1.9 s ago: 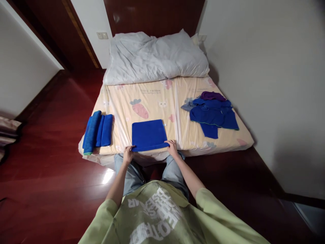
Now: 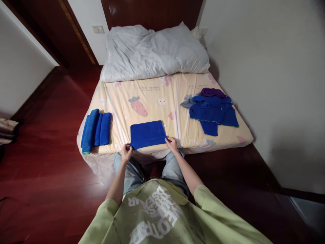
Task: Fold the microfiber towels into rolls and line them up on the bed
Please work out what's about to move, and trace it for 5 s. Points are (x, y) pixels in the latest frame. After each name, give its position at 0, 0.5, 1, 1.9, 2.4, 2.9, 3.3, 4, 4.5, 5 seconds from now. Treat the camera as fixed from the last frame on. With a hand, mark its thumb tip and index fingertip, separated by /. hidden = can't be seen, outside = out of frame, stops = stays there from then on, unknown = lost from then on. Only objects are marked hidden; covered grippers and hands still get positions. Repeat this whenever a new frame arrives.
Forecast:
left hand: (131, 146)/(130, 145) (132, 147)/(134, 146) (133, 149)/(137, 143) (132, 144)/(132, 146) (131, 143)/(132, 144) (132, 143)/(130, 143) (132, 142)/(131, 142) (136, 148)/(136, 141) (131, 145)/(134, 141) (132, 140)/(132, 140)
right hand: (165, 138)/(166, 142) (166, 141)/(161, 139) (167, 143)/(160, 138) (165, 138)/(168, 142) (165, 137)/(168, 141) (164, 137)/(168, 141) (164, 136)/(166, 139) (166, 143)/(162, 136) (170, 141)/(164, 137) (166, 136)/(165, 136)

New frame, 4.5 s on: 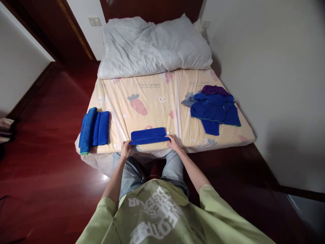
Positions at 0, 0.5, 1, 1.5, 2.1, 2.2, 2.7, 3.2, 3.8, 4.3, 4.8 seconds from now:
blue microfiber towel: (149, 136) (149, 135) (148, 135) (148, 134) (149, 135) (149, 134) (150, 134) (142, 141) (100, 133) (96, 127) (96, 127)
left hand: (131, 146)/(133, 141) (131, 140)/(131, 140) (131, 136)/(131, 138) (131, 135)/(131, 137) (135, 141)/(137, 136) (136, 143)/(137, 136) (133, 139)/(137, 138) (129, 160)/(132, 154) (96, 152)/(98, 147) (100, 157)/(95, 149) (125, 165)/(128, 162)
right hand: (170, 141)/(164, 137) (166, 136)/(166, 135) (165, 131)/(165, 133) (164, 130)/(165, 134) (165, 134)/(161, 133) (165, 136)/(161, 132) (166, 134)/(160, 132) (155, 128)/(149, 127) (97, 115)/(97, 117) (121, 128)/(117, 121) (181, 167)/(178, 165)

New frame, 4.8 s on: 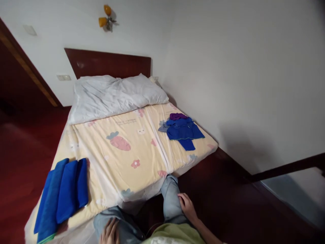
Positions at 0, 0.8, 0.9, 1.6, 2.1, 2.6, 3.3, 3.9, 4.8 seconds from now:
purple microfiber towel: (178, 117) (178, 117) (178, 117) (177, 116) (193, 95) (169, 134) (178, 155) (199, 149) (212, 159)
left hand: (117, 229)/(120, 221) (152, 164)/(152, 164) (153, 164)/(152, 163) (153, 168)/(153, 164) (153, 169)/(154, 168) (147, 221)/(148, 217) (183, 208)/(183, 199) (181, 175)/(174, 165) (202, 184)/(194, 170)
right hand: (181, 197)/(178, 196) (177, 181)/(173, 177) (182, 167)/(177, 165) (178, 114)/(178, 113) (206, 72)/(208, 62) (188, 93)/(186, 93) (236, 120)/(247, 125) outside/(297, 138) (278, 147)/(268, 144)

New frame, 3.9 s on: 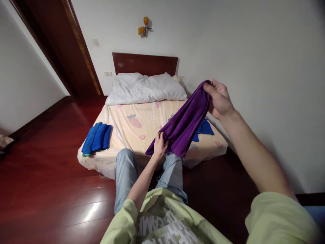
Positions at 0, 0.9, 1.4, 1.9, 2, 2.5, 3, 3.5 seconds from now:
purple microfiber towel: (185, 123) (194, 132) (200, 133) (182, 138) (171, 134) (146, 125) (148, 125) (149, 125)
left hand: (168, 140)/(164, 132) (180, 146)/(177, 136) (145, 145)/(146, 140) (111, 131)/(112, 129) (105, 125)/(106, 124) (89, 103)/(89, 106) (89, 96)/(88, 100) (89, 101)/(89, 103)
right hand: (202, 84)/(207, 91) (199, 96)/(206, 102) unknown

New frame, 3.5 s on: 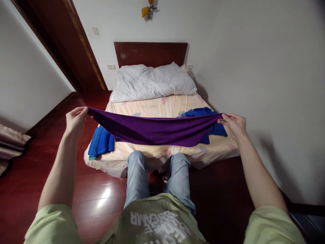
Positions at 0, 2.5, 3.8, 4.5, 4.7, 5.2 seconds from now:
purple microfiber towel: (155, 130) (152, 138) (153, 137) (149, 140) stops
left hand: (88, 107)/(89, 109) (114, 149)/(112, 152) (131, 145)/(131, 145) (138, 144)/(137, 145) stops

